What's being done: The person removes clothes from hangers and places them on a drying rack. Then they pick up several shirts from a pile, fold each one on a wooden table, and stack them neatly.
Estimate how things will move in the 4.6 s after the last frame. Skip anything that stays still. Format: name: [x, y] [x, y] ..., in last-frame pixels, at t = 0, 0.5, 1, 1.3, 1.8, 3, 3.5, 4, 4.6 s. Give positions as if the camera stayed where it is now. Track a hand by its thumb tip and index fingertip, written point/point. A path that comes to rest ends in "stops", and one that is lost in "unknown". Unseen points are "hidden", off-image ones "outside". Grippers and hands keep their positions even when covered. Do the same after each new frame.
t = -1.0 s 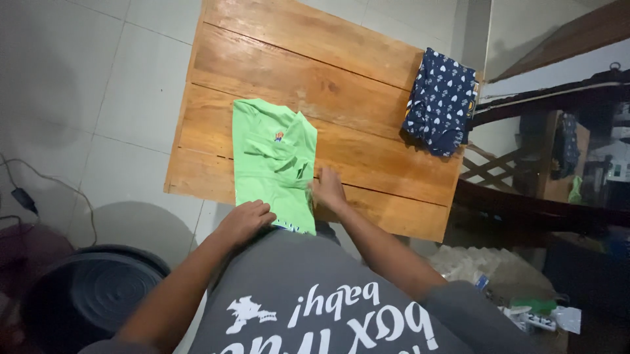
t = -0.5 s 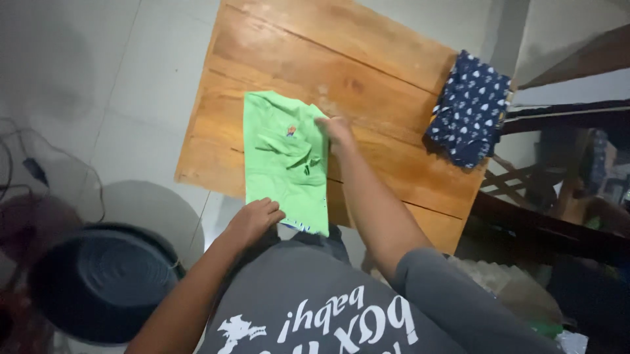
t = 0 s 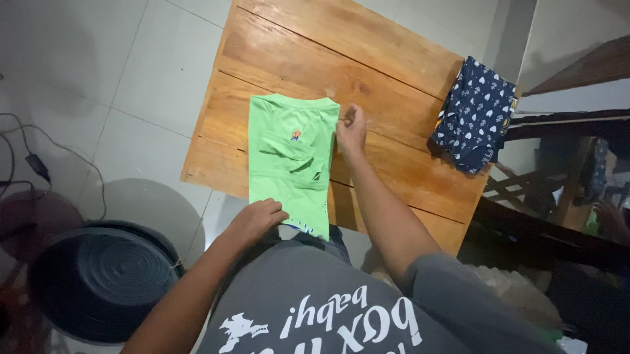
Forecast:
light green T-shirt with blue print: [290, 164] [291, 150] [294, 130] [295, 129] [295, 126] [361, 167] [410, 189] [461, 183] [490, 112]
left hand: [275, 224]/[284, 218] [279, 198]/[289, 189] [274, 107]/[268, 84] [265, 124]/[252, 109] [277, 137]/[252, 133] [322, 150]/[333, 158] [395, 177]/[394, 160] [449, 172]/[454, 146] [489, 154]/[458, 134]
right hand: [338, 120]/[349, 106] [323, 211]/[309, 188] [325, 109]/[329, 97] [328, 122]/[347, 96] [296, 149]/[304, 122] [392, 164]/[371, 154] [438, 203]/[431, 185] [477, 206]/[481, 185] [521, 120]/[524, 113]

